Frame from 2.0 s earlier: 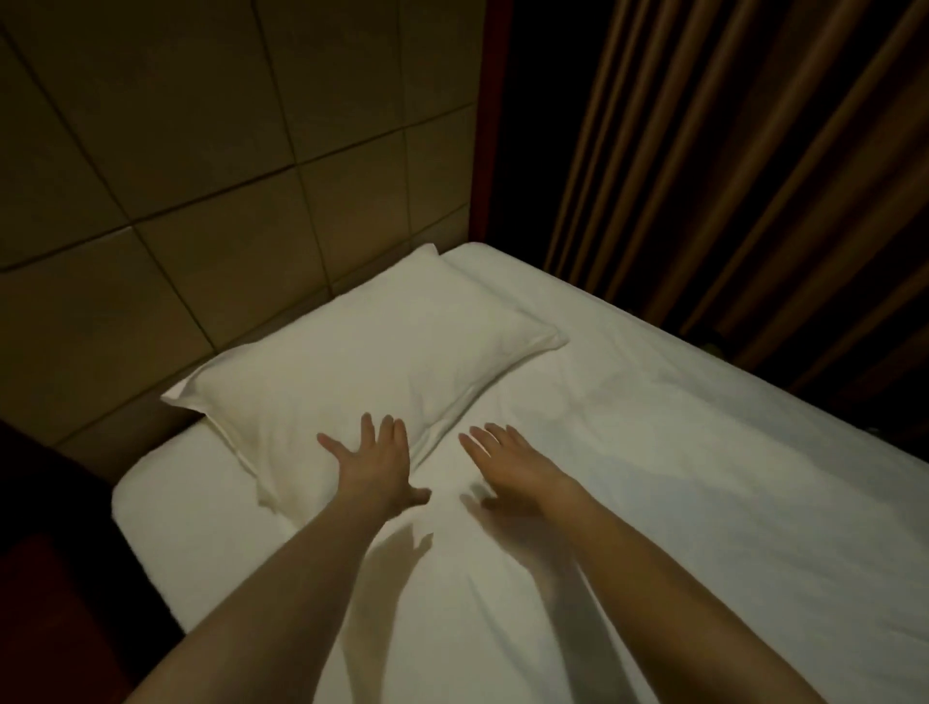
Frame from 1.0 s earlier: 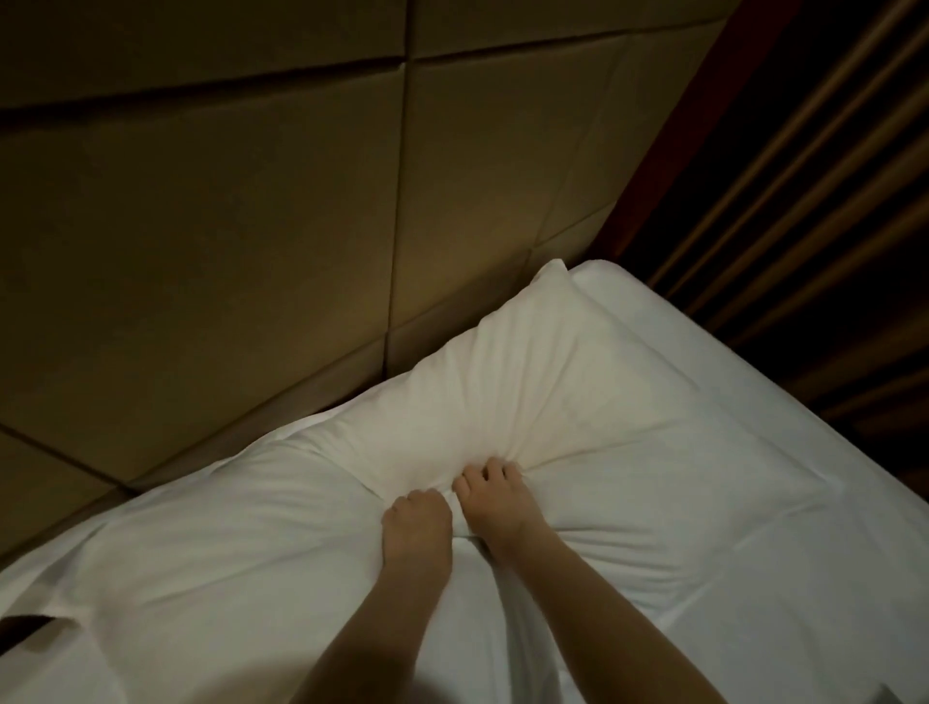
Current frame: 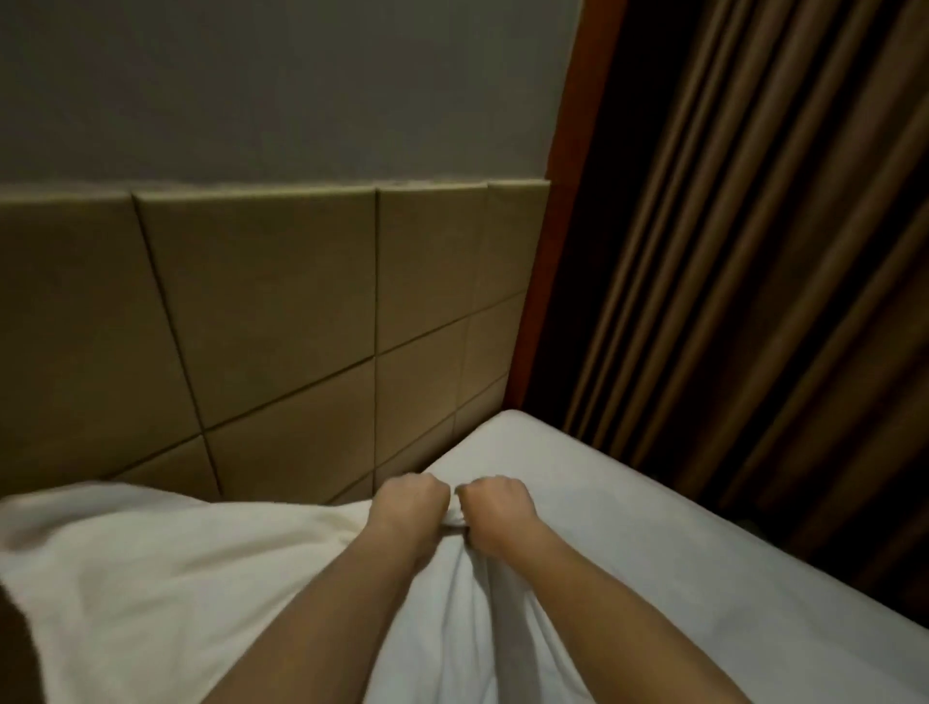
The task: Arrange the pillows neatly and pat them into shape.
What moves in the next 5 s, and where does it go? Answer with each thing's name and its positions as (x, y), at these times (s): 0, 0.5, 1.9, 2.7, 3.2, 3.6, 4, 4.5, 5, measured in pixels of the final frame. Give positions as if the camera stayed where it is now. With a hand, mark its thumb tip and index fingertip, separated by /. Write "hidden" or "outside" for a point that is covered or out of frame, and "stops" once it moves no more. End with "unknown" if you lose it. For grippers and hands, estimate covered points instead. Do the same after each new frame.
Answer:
white pillow with flanged pillowcase: (428, 581) outside hidden hidden hidden hidden hidden hidden hidden
thick folded white duvet: (733, 689) (733, 689) (733, 689) (733, 689) (733, 689) outside outside outside outside
left hand: (430, 511)/(432, 495) outside unknown
right hand: (473, 514)/(463, 495) outside unknown

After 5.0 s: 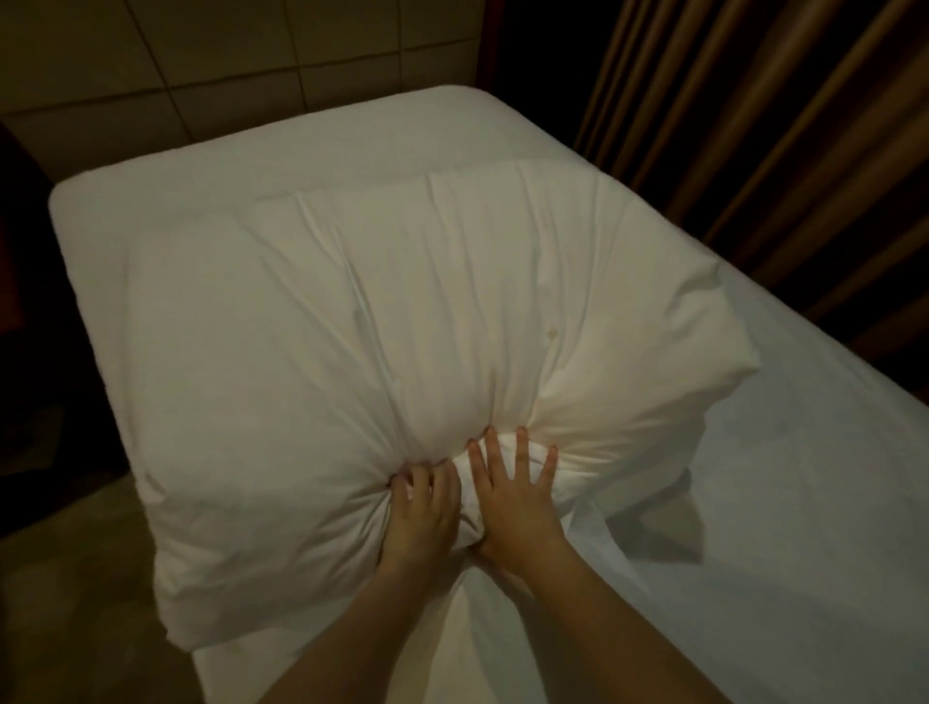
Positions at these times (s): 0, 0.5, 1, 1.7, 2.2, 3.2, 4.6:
thick folded white duvet: (421, 370) (391, 286) (325, 133) outside outside outside outside
left hand: (459, 561)/(427, 488) (365, 450)/(375, 400) (295, 256)/(301, 218) outside outside outside (197, 93)/(211, 79)
right hand: (460, 568)/(484, 451) (460, 440)/(447, 383) (370, 277)/(367, 224) outside outside outside (138, 87)/(204, 96)

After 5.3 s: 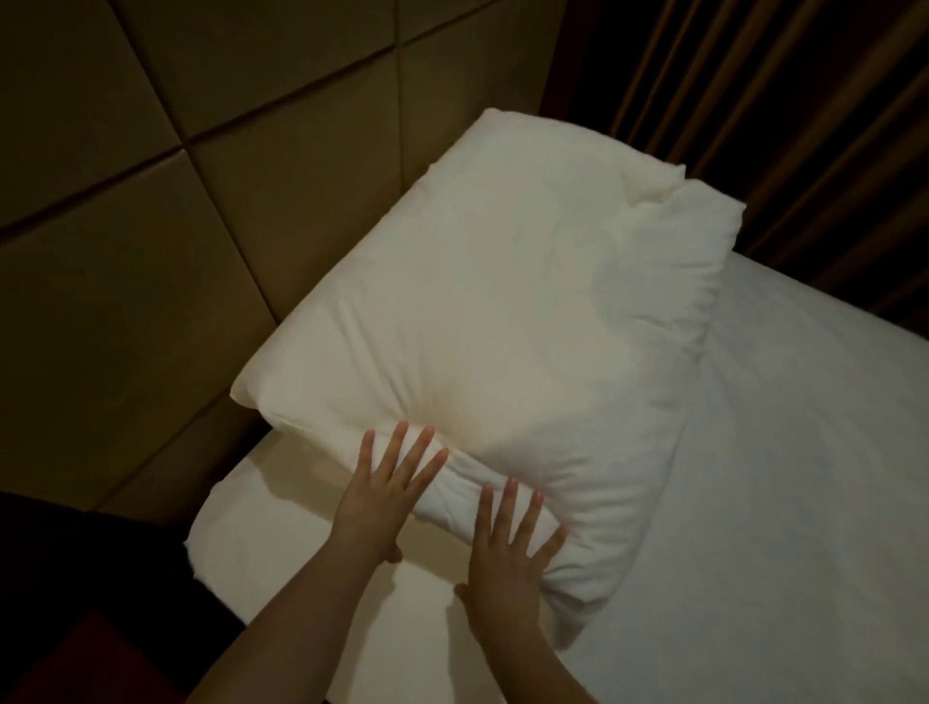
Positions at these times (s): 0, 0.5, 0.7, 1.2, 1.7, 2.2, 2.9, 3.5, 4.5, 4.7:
thick folded white duvet: (508, 341) (501, 334) (499, 333) (496, 319) (491, 305) (493, 321) (497, 266) (479, 286) (470, 315) (463, 327)
left hand: (384, 599)/(430, 446) (422, 453)/(442, 430) (416, 443)/(430, 428) (403, 443)/(399, 448) (362, 465)/(375, 433) (364, 432)/(369, 422) (491, 315)/(467, 240) (498, 314)/(461, 284) (616, 339)/(574, 295) (645, 392)/(593, 337)
right hand: (449, 629)/(493, 486) (492, 493)/(498, 459) (495, 494)/(500, 458) (488, 488)/(500, 463) (446, 447)/(443, 443) (397, 469)/(402, 468) (522, 271)/(542, 231) (512, 281)/(525, 263) (612, 271)/(620, 244) (624, 292)/(633, 268)

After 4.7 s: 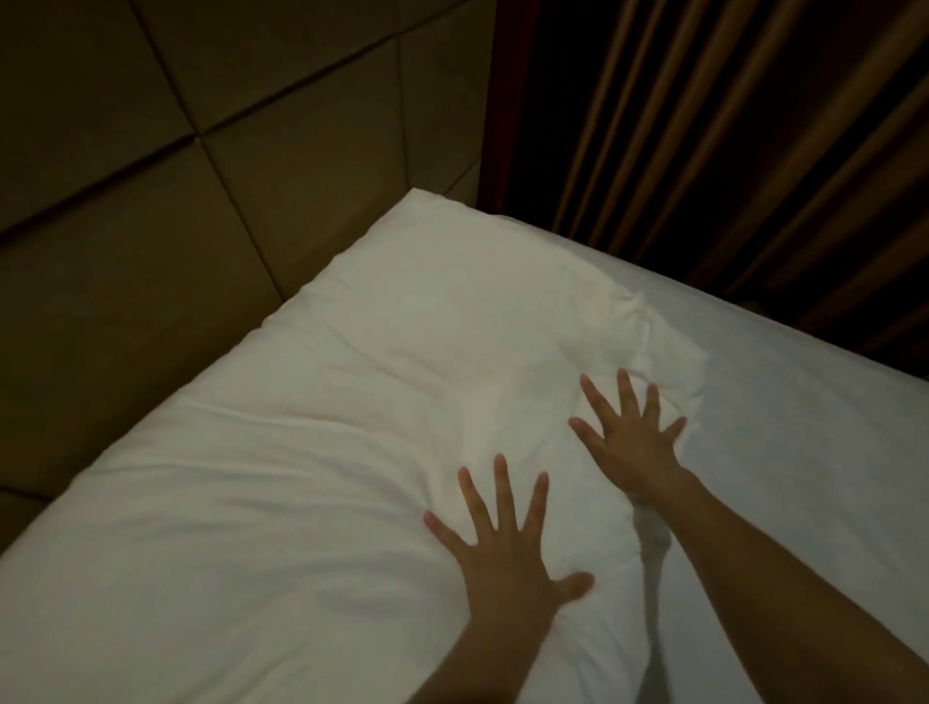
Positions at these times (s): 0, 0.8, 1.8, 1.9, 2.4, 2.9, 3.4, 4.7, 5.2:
thick folded white duvet: (377, 457) (387, 478) (691, 495) stops
left hand: (604, 589)/(535, 486) outside/(400, 611) unknown
right hand: (575, 417)/(587, 376) (475, 536)/(501, 472) unknown

